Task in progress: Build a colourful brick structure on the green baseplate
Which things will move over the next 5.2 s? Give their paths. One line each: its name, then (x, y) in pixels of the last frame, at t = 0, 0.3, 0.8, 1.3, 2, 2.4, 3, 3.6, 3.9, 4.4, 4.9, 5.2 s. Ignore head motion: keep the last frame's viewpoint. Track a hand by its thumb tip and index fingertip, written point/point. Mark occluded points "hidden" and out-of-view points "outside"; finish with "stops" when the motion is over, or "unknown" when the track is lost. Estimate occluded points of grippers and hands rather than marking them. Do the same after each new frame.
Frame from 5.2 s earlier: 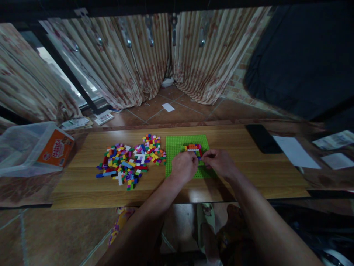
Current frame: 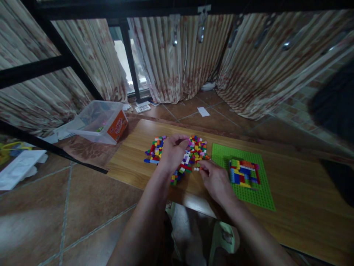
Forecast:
small white brick: (196, 169) (196, 169) (196, 169) (196, 168) (194, 168) (195, 168) (196, 167) (209, 157) (212, 157) (213, 157) (203, 168) (205, 169)
right hand: (203, 170)/(196, 164) (206, 171)/(199, 167) (200, 170)/(196, 172) (198, 168)/(196, 171) (197, 168)/(194, 171) (197, 168)/(195, 171) (198, 168)/(196, 171) (212, 161)/(208, 157) (213, 161)/(210, 156) (214, 160)/(209, 157) (205, 169)/(201, 170) (208, 166)/(204, 166)

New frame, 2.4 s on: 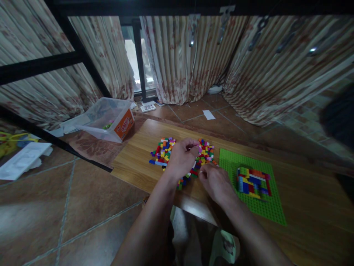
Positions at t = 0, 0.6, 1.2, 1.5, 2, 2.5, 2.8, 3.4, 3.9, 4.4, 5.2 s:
small pink brick: (199, 149) (198, 148) hidden hidden hidden hidden hidden (225, 165) (249, 176) (274, 188) (265, 184)
small white brick: (201, 173) (202, 172) (220, 164) (224, 164) (224, 164) (210, 174) (212, 175) stops
right hand: (203, 173)/(201, 176) (205, 173)/(202, 176) (223, 168)/(218, 164) (224, 168)/(221, 163) (225, 167)/(220, 163) (213, 175)/(208, 176) (216, 172)/(211, 171) (222, 169)/(221, 164) (252, 166)/(243, 166) (276, 183)/(276, 195) (269, 177)/(270, 193)

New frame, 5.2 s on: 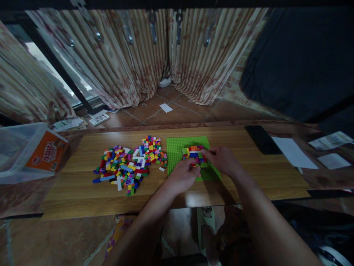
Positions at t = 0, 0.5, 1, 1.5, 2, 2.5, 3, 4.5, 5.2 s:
left hand: (198, 168)/(201, 172) (200, 167)/(203, 170) (200, 167)/(203, 170) (199, 168)/(203, 169) (198, 168)/(204, 164) (200, 169)/(204, 166) (201, 170)/(204, 166) (123, 156)/(131, 155) (148, 165)/(154, 163)
right hand: (201, 151)/(207, 162) (200, 157)/(204, 161) (198, 158)/(204, 160) (196, 158)/(203, 160) (195, 157)/(203, 160) (198, 154)/(202, 161) (198, 158)/(201, 159) (199, 155)/(203, 158) (198, 155)/(201, 156)

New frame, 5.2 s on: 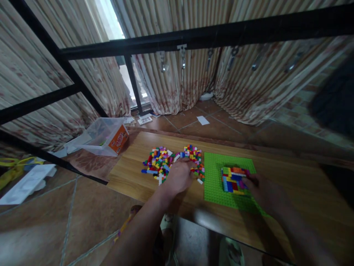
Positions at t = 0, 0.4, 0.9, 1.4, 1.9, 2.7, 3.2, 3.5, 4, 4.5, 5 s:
left hand: (189, 171)/(195, 171) (189, 170)/(192, 170) (185, 159)/(188, 156) (190, 160)/(191, 160) (170, 153)/(173, 152) (181, 158)/(183, 154) (185, 157)/(187, 154) (188, 155)/(189, 154) (181, 151)/(183, 150) (169, 146)/(170, 145) (165, 147)/(168, 148)
right hand: (244, 178)/(245, 181) (244, 178)/(245, 180) (244, 178)/(245, 180) (244, 179)/(245, 182) (244, 179)/(245, 181) (244, 179)/(245, 180) (244, 178)/(245, 180) (245, 178)/(245, 179) (249, 177)/(250, 179) (180, 204)/(175, 206) (173, 197)/(170, 196)

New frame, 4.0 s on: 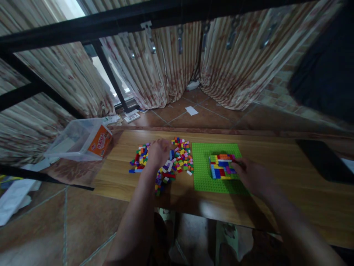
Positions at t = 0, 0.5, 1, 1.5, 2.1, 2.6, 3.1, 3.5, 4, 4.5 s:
long red brick: (170, 175) (170, 175) (170, 175) (174, 177) (188, 165) (213, 165) (218, 165) stops
left hand: (168, 146)/(170, 145) (153, 143)/(155, 141) (150, 144)/(153, 144) (152, 145)/(156, 147) (187, 158)/(189, 159) (210, 165)/(211, 168) (213, 166)/(217, 168) stops
right hand: (234, 163)/(235, 163) (168, 200)/(164, 202) (163, 193)/(161, 193) (177, 178)/(176, 179) (192, 168)/(190, 168) (219, 168)/(213, 169) (225, 166)/(223, 166) (230, 165)/(231, 165) stops

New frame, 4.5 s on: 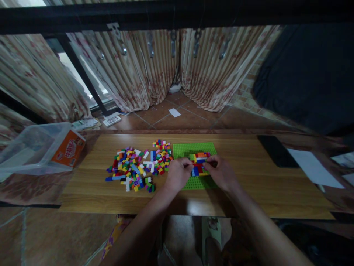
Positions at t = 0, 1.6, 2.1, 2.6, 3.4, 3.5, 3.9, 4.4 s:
long dark blue brick: (109, 179) (109, 179) (109, 179) (108, 180) (106, 183) (111, 188) (186, 156) (196, 165)
left hand: (191, 166)/(195, 167) (154, 151)/(157, 148) (152, 150)/(155, 149) (121, 150)/(127, 144) (107, 188)/(111, 184) (116, 188)/(120, 184) (185, 158)/(190, 157) (196, 165)/(200, 166)

